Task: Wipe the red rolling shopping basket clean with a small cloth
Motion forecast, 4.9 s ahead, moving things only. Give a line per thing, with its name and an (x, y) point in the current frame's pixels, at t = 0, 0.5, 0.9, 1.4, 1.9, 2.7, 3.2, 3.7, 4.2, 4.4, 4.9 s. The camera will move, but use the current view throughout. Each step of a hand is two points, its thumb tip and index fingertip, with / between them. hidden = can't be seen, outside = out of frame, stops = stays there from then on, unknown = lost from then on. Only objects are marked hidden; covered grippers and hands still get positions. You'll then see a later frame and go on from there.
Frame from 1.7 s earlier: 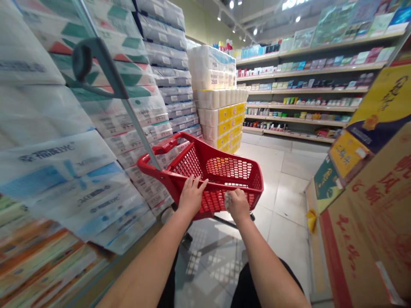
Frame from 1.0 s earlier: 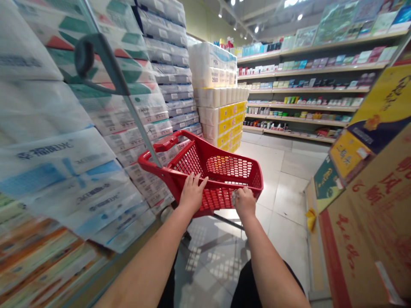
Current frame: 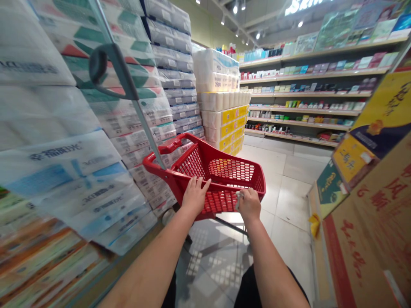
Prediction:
small pale cloth: (239, 200) (244, 200) (228, 202) (218, 205) (209, 205) (211, 207) (223, 205) (217, 209) (211, 201) (210, 204) (214, 202)
right hand: (243, 195)/(239, 194) (248, 198)/(244, 196) (233, 200)/(229, 197) (220, 203)/(217, 201) (210, 204)/(208, 204) (213, 207)/(211, 203) (228, 202)/(223, 197) (219, 209)/(215, 206) (212, 200)/(209, 198) (211, 206)/(207, 204) (216, 198)/(212, 194)

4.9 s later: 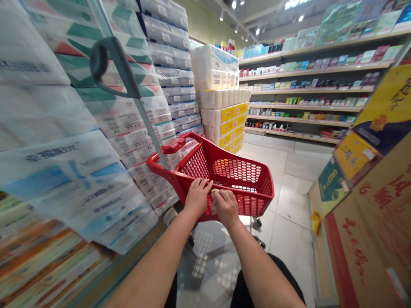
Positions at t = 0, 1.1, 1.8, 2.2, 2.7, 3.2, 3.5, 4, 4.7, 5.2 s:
small pale cloth: (215, 202) (225, 200) (222, 187) (234, 190) (260, 194) (231, 187) (242, 190) (259, 195) (258, 194) (267, 193)
right hand: (216, 198)/(212, 194) (227, 195)/(224, 194) (220, 195)/(214, 188) (238, 193)/(233, 185) (249, 194)/(245, 185) (220, 191)/(214, 181) (232, 194)/(225, 185) (247, 194)/(241, 187) (251, 196)/(246, 186) (269, 196)/(266, 187)

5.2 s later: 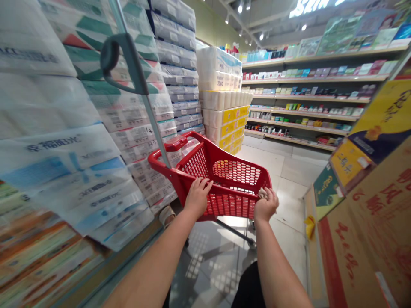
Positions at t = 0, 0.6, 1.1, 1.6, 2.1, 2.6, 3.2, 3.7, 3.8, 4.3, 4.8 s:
red rolling shopping basket: (216, 176) (217, 176) (216, 175) (216, 176) (220, 177) (219, 181) (220, 189) (222, 186) (223, 184) (225, 183) (225, 181)
small pale cloth: (265, 194) (224, 185) (250, 191) (261, 198) (244, 198) (224, 209) (195, 224) (195, 212) (195, 211) (196, 217) (195, 222)
left hand: (204, 194)/(212, 182) (205, 193)/(212, 183) (205, 194)/(214, 181) (203, 195)/(212, 181) (198, 191)/(206, 176) (202, 190)/(192, 181) (195, 196)/(189, 182) (197, 190)/(192, 179) (199, 194)/(194, 180) (201, 198)/(202, 193) (199, 195)/(199, 190)
right hand: (266, 198)/(264, 189) (216, 192)/(211, 180) (244, 196)/(240, 188) (254, 195)/(249, 194) (244, 199)/(240, 201) (208, 215)/(204, 200) (196, 222)/(194, 216) (187, 229)/(184, 224) (185, 233)/(182, 227) (189, 232)/(187, 231) (197, 231)/(194, 226)

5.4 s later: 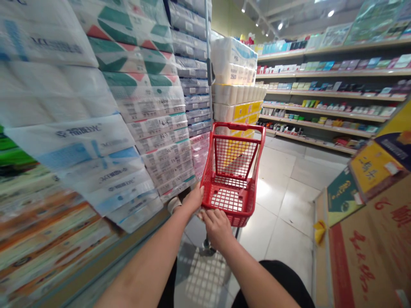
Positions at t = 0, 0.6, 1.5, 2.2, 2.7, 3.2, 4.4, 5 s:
small pale cloth: (202, 214) (205, 211) (206, 214) (206, 211) (207, 208) (207, 212) (209, 209) (215, 211)
left hand: (203, 186)/(203, 183) (197, 198)/(203, 197) (206, 197)/(209, 203) stops
right hand: (205, 220)/(202, 214) (204, 216)/(204, 213) (207, 217)/(206, 216) (207, 214)/(207, 214) (206, 213)/(205, 211) (206, 214)/(206, 217) (208, 216)/(210, 216) (215, 214)/(215, 217)

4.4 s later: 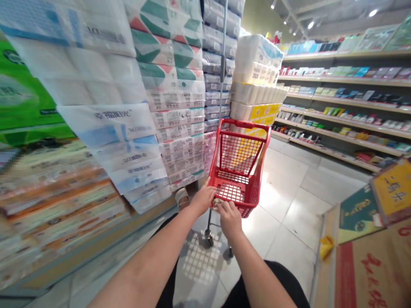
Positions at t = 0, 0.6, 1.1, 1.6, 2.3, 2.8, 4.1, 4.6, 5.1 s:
small pale cloth: (217, 204) (224, 206) (225, 208) (226, 208) (249, 206) (248, 214) (243, 220) (247, 218) (251, 216)
right hand: (216, 210)/(217, 211) (223, 209)/(223, 212) (226, 208)/(225, 211) (229, 209)/(227, 210) (250, 209)/(251, 204) (256, 211)/(252, 208) (250, 208)/(251, 212) unknown

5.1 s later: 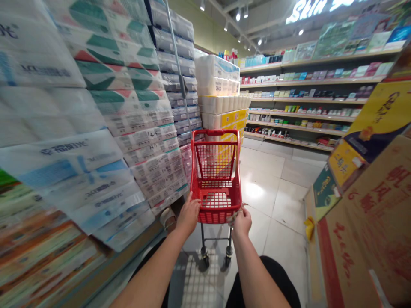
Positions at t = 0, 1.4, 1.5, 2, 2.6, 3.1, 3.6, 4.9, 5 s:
small pale cloth: (234, 217) (217, 207) (214, 207) (221, 199) (203, 225) (201, 227) (203, 238) (206, 231) (208, 227)
left hand: (199, 204)/(203, 205) (199, 206)/(199, 215) (196, 204)/(196, 213) (204, 208)/(204, 217) (198, 207)/(199, 211) (198, 206)/(198, 212) (197, 204)/(197, 214) (207, 209)/(207, 207) (207, 209)/(207, 208)
right hand: (238, 206)/(239, 206) (218, 207)/(215, 204) (216, 209)/(213, 201) (225, 205)/(222, 198) (207, 225)/(204, 224) (205, 228)/(202, 226) (208, 224)/(206, 225) (211, 215)/(211, 217) (211, 215)/(211, 214)

